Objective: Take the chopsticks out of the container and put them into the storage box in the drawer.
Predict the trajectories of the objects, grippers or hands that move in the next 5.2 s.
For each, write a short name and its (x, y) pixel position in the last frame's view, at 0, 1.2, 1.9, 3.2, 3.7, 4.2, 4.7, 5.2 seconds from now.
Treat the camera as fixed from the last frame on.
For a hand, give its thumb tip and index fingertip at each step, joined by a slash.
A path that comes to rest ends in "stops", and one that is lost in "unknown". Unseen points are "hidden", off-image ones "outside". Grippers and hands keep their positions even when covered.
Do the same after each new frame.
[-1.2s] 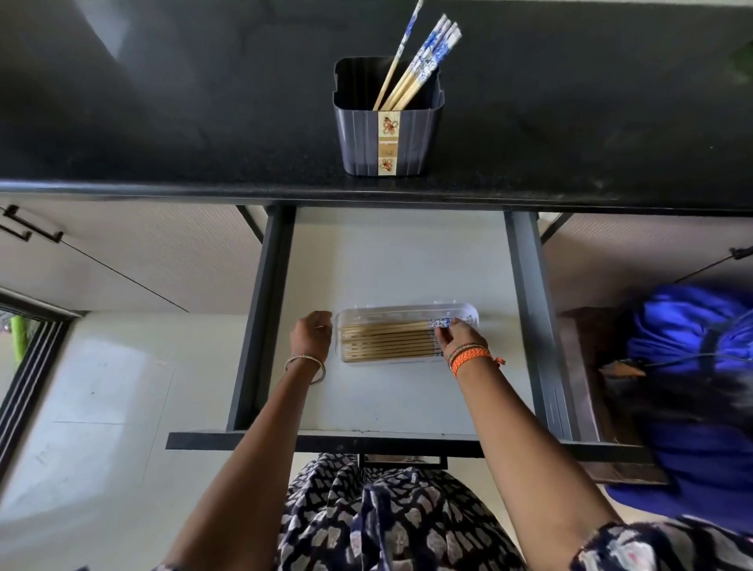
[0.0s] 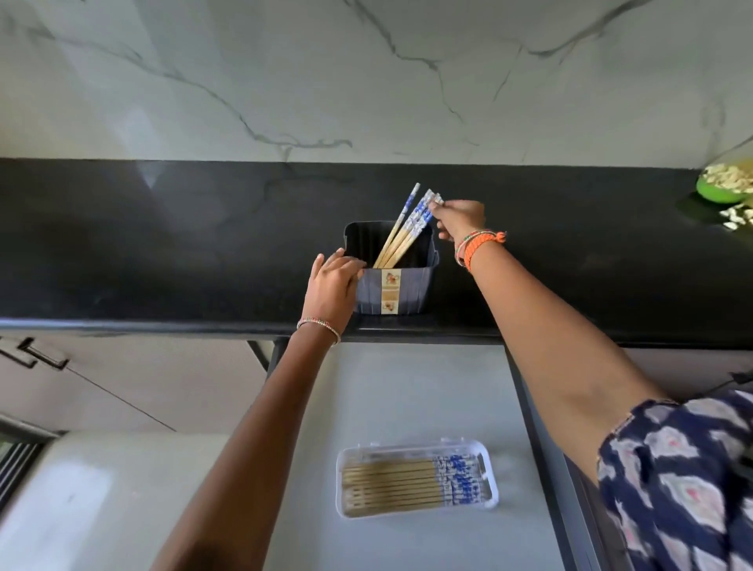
pair of wooden chopsticks with blue-white tops: (411, 233) (416, 460) (402, 476) hidden hidden hidden hidden hidden
pair of wooden chopsticks with blue-white tops: hidden (409, 227) (409, 227) (405, 233) (459, 205) (438, 395) (409, 486) (408, 487)
left hand: (355, 267)/(361, 263) (336, 449)/(329, 432) (334, 456)/(334, 432) (348, 276)/(348, 254) (357, 273)/(356, 246) (342, 395)/(344, 375) (331, 479)/(334, 454) (336, 470)/(339, 447)
right hand: (430, 206)/(433, 212) (471, 444)/(473, 447) (461, 468)/(455, 454) (427, 205)/(427, 216) (513, 171)/(536, 151) (500, 378)/(509, 370) (475, 461)/(466, 451) (459, 458)/(467, 454)

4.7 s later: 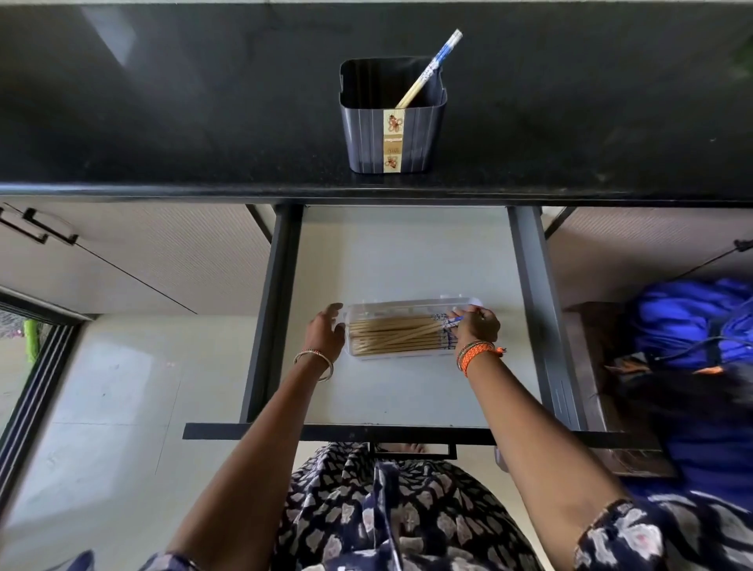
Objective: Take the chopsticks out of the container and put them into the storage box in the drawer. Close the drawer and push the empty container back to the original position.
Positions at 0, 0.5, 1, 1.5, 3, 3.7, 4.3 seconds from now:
pair of wooden chopsticks with blue-white tops: (426, 74) (426, 74) (426, 74) (420, 79) (409, 330) hidden hidden
kitchen drawer with dark frame: (408, 320) (408, 320) (408, 320) (408, 320) (408, 320) (408, 320) (412, 304)
left hand: (339, 326)/(341, 307) (343, 319)/(345, 301) (357, 141)/(361, 111) (356, 116)/(361, 99) (351, 336)/(349, 323) (345, 340)/(343, 325) (404, 406)/(405, 401)
right hand: (472, 312)/(463, 306) (457, 310)/(464, 309) (471, 103)/(461, 99) (433, 40)/(431, 54) (459, 316)/(457, 312) (483, 356)/(484, 353) (434, 416)/(429, 409)

